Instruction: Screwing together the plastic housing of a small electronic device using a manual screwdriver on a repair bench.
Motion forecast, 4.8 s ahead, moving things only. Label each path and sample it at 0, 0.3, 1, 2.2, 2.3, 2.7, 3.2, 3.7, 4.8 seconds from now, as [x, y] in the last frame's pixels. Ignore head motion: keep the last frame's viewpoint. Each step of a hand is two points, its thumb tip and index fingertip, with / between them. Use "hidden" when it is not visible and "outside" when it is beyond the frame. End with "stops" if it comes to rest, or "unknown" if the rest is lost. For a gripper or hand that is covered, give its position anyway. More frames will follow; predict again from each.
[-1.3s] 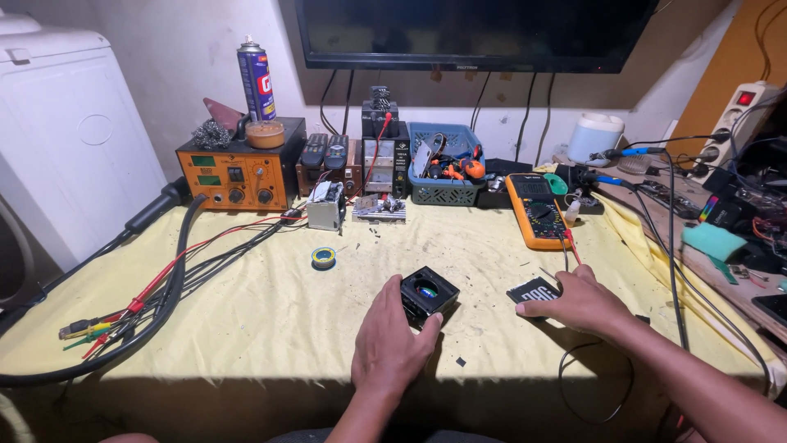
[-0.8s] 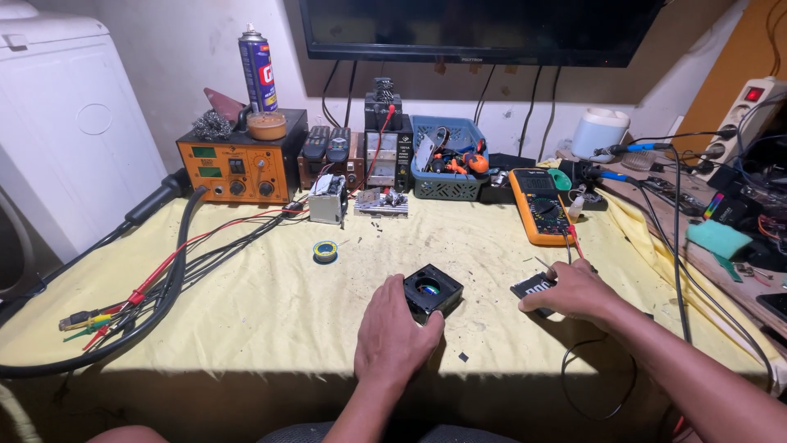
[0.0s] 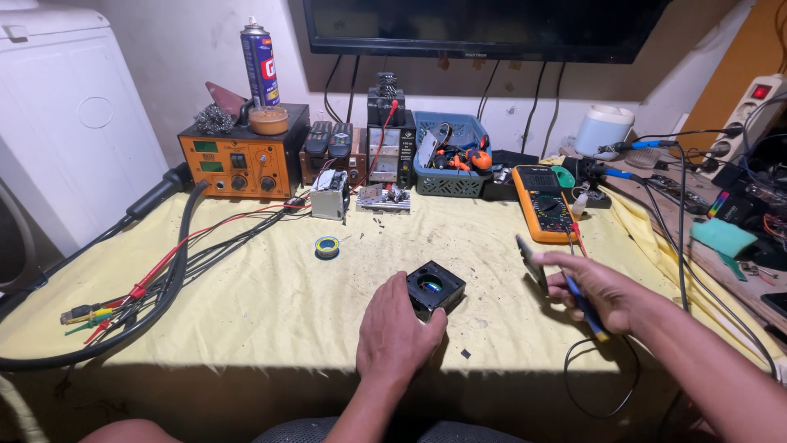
black JBL grille cover: [532, 265] [492, 259] [430, 280] stops
blue-handled screwdriver: [578, 297] [545, 281] [463, 266] [465, 268] [468, 269] [471, 271] [468, 271] stops
right hand: [534, 258]/[543, 288] [492, 267]/[501, 277] [421, 302]/[451, 281] [421, 301]/[450, 277] [437, 290]/[454, 276] [438, 290]/[454, 276] [431, 295]/[451, 277] [433, 294]/[452, 278] [421, 301]/[449, 279]

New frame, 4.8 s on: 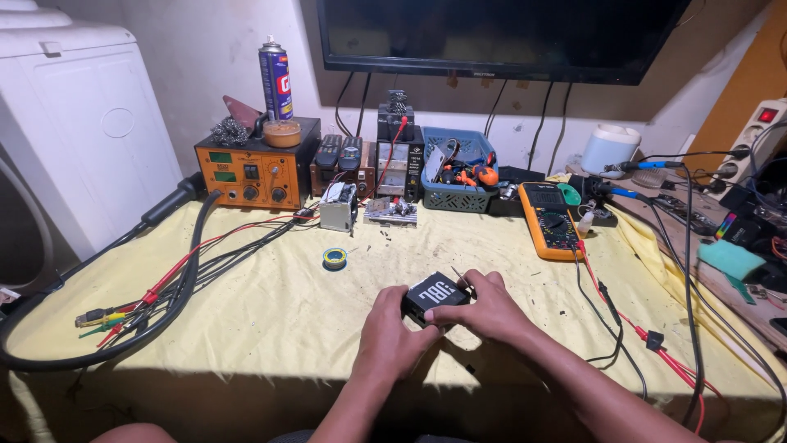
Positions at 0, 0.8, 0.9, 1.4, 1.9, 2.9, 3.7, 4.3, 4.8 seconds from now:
black speaker housing: [434, 303] [436, 303] [439, 304] [437, 305] [435, 305] [445, 292] [453, 303] stops
black JBL grille cover: [437, 294] [437, 295] [439, 293] [438, 294] [436, 294] [448, 295] [455, 310] stops
blue-handled screwdriver: [472, 288] [487, 295] [487, 296] [488, 300] [486, 298] [497, 307] [508, 308] stops
left hand: [441, 322]/[409, 292] [436, 319]/[397, 286] [418, 300]/[406, 286] [423, 303]/[404, 290] [421, 304]/[403, 290] [429, 296]/[415, 270] [439, 301]/[433, 276] stops
right hand: [428, 314]/[456, 293] [459, 287]/[462, 302] [462, 289]/[462, 304] [458, 297]/[458, 302] [460, 298]/[459, 302] [467, 302]/[470, 296] [476, 294]/[469, 289] stops

